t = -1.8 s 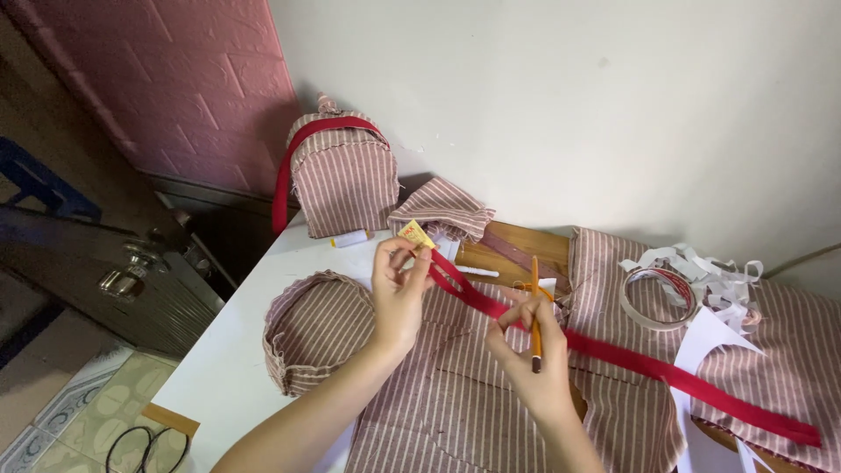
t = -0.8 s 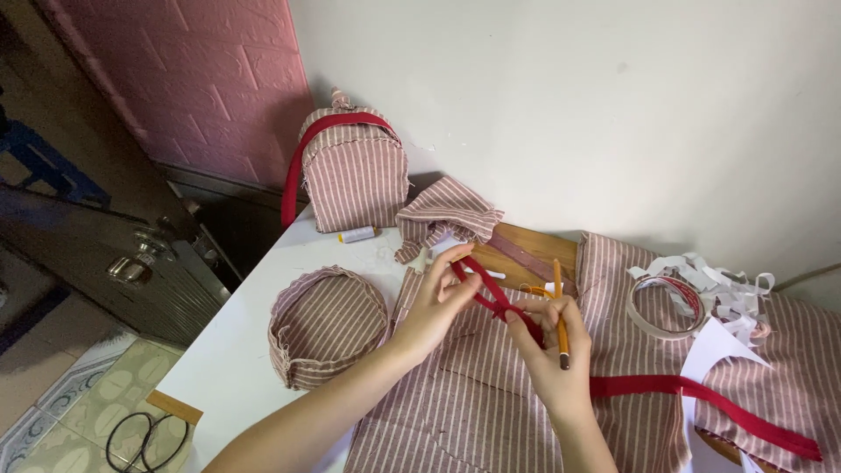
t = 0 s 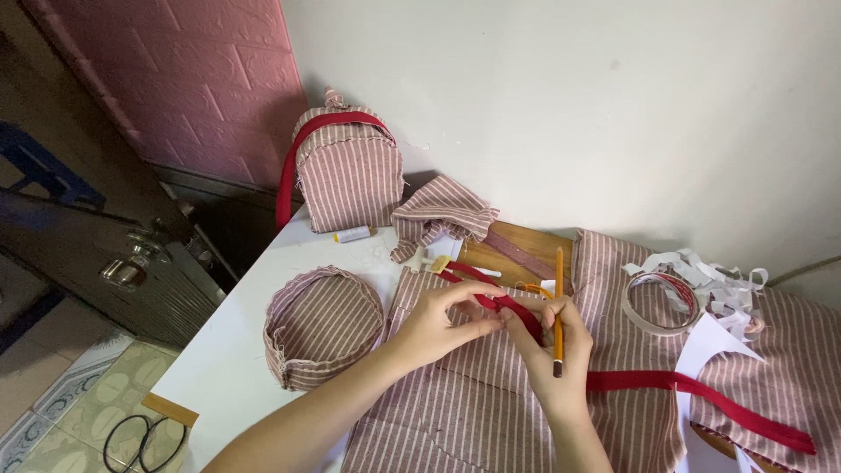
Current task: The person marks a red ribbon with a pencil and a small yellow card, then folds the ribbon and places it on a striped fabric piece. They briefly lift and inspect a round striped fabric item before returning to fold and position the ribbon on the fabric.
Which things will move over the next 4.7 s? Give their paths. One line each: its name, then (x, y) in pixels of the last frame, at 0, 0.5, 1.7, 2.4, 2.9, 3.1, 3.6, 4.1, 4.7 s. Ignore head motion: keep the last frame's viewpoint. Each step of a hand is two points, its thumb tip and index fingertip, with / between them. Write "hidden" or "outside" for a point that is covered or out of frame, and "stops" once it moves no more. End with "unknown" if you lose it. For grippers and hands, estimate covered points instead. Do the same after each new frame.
red zipper ribbon with yellow tag: (602, 381) (606, 380) (604, 382) (597, 382) (596, 383) (597, 382) (598, 389) (594, 381) (585, 377)
orange pencil: (559, 313) (561, 313) (560, 314) (552, 314) (553, 314) (553, 314) (546, 314) (542, 309) (526, 317)
left hand: (495, 332)/(501, 295) (493, 321)/(506, 299) (493, 319)/(496, 303) (488, 307)/(488, 298) (490, 306)/(479, 296) (490, 306)/(478, 298) (487, 300)/(481, 293) (476, 289)/(470, 287) (427, 249)/(426, 243)
right hand: (511, 312)/(547, 335) (510, 314)/(548, 335) (513, 315)/(546, 334) (504, 315)/(536, 336) (505, 314)/(536, 336) (506, 314)/(541, 337) (504, 316)/(532, 334) (498, 314)/(529, 332) (485, 329)/(515, 343)

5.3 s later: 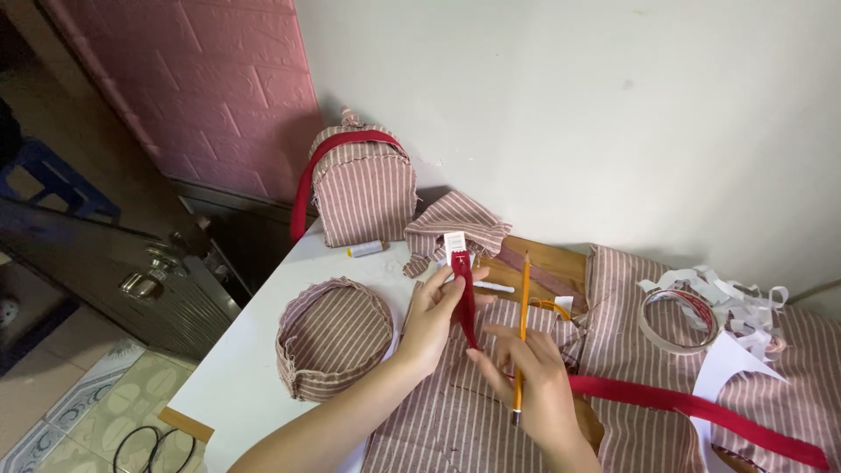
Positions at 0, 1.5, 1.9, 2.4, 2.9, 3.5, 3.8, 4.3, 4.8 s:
red zipper ribbon with yellow tag: (594, 386) (608, 388) (615, 389) (632, 394) (625, 391) (656, 399) (662, 402) (635, 397) (631, 396)
orange pencil: (522, 338) (567, 328) (561, 307) (561, 341) (585, 351) stops
left hand: (464, 278)/(478, 274) (497, 310)/(495, 282) (491, 308)/(485, 281) (506, 327)/(507, 291) (510, 336)/(520, 297) (521, 350)/(526, 335) (520, 356)/(534, 331) (507, 327)/(525, 334) (510, 337)/(517, 328)
right hand: (474, 361)/(484, 335) (557, 332)/(560, 320) (521, 333)/(550, 296) (548, 332)/(552, 310) (526, 345)/(520, 324) (559, 329)/(565, 317) (562, 344)/(571, 322) (538, 352)/(530, 331) (526, 350)/(547, 303)

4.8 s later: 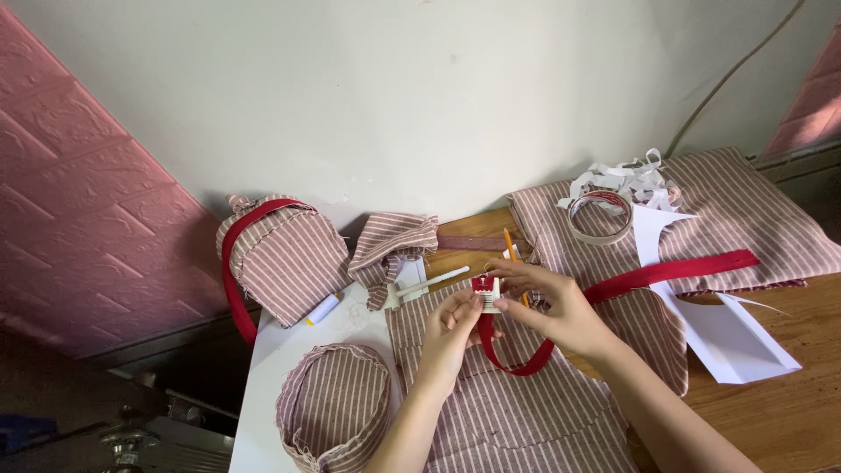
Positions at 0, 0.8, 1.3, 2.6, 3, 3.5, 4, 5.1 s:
left hand: (481, 305)/(484, 294) (501, 316)/(504, 306) (502, 315)/(504, 301) (490, 308)/(496, 299) (483, 305)/(490, 307) (482, 304)/(487, 295) (490, 311)/(487, 295) (500, 317)/(503, 312)
right hand: (498, 307)/(493, 259) (544, 252)/(523, 284) (521, 271)/(506, 282) (508, 289)/(498, 296) (505, 290)/(497, 301) (497, 308)/(487, 285) (494, 310)/(487, 282) (506, 296)/(509, 292)

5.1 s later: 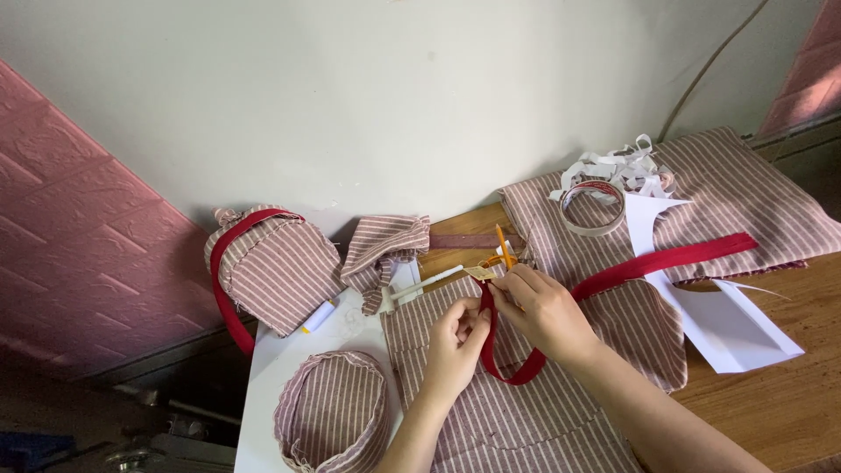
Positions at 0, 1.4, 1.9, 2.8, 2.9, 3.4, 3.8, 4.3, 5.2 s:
left hand: (491, 317)/(494, 311) (472, 302)/(473, 290) (471, 302)/(470, 289) (467, 293)/(465, 288) (467, 294)/(468, 289) (468, 294)/(472, 292) (470, 304)/(472, 295) (477, 304)/(481, 298) (477, 301)/(474, 293)
right hand: (497, 294)/(499, 290) (492, 289)/(483, 280) (487, 294)/(477, 293) (478, 306)/(478, 296) (479, 305)/(478, 296) (480, 299)/(479, 298) (485, 301)/(471, 293) (492, 291)/(480, 289) (489, 296)/(482, 285)

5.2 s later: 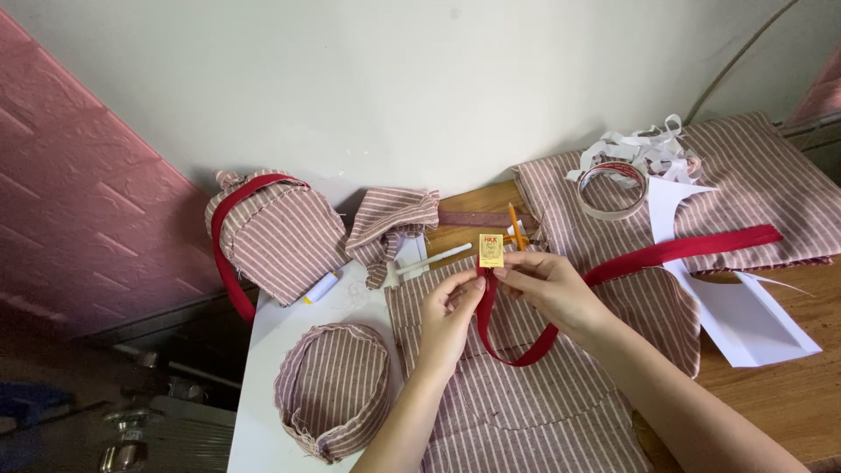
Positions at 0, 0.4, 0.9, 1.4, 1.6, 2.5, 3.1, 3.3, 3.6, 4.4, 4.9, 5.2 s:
red zipper ribbon with yellow tag: (593, 276) (593, 276) (593, 275) (556, 311) (550, 318) (580, 278) (580, 277) (581, 278) (581, 277) (580, 276) (576, 279) (574, 281)
left hand: (484, 279)/(481, 271) (506, 285)/(489, 270) (496, 288)/(483, 268) (456, 274)/(455, 259) (456, 268)/(452, 260) (480, 279)/(473, 265) (482, 282)/(469, 260) (482, 281)/(473, 264) (476, 279)/(474, 261) (485, 284)/(482, 268) stops
right hand: (498, 274)/(490, 263) (500, 271)/(492, 265) (500, 264)/(496, 251) (534, 241)/(530, 228) (517, 256)/(512, 245) (484, 280)/(488, 266) (491, 271)/(491, 267) (491, 266)/(490, 264) (487, 268)/(486, 260) (497, 279)/(487, 268) (487, 277)/(478, 269) (481, 279)/(475, 271)

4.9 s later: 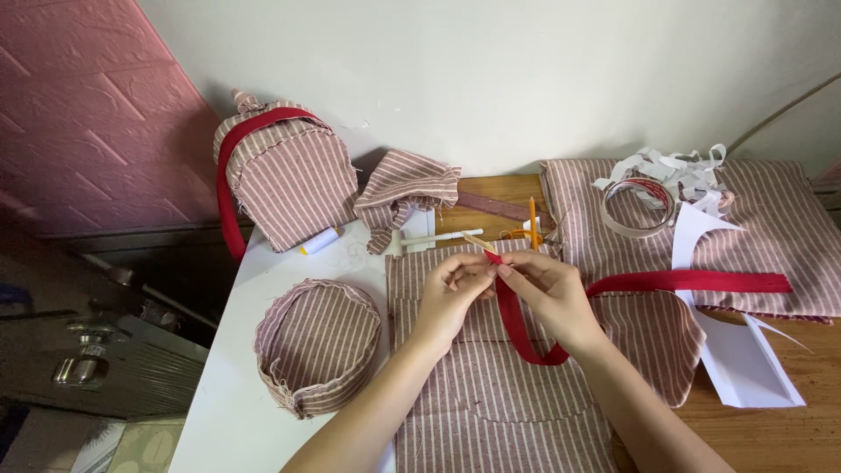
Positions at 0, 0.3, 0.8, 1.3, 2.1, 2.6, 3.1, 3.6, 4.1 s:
left hand: (494, 271)/(489, 258) (497, 269)/(492, 259) (500, 273)/(498, 265) (502, 266)/(500, 266) (490, 257)/(490, 256) (496, 266)/(497, 255) (483, 258)/(490, 259) (485, 266)/(489, 258) (486, 266)/(490, 257)

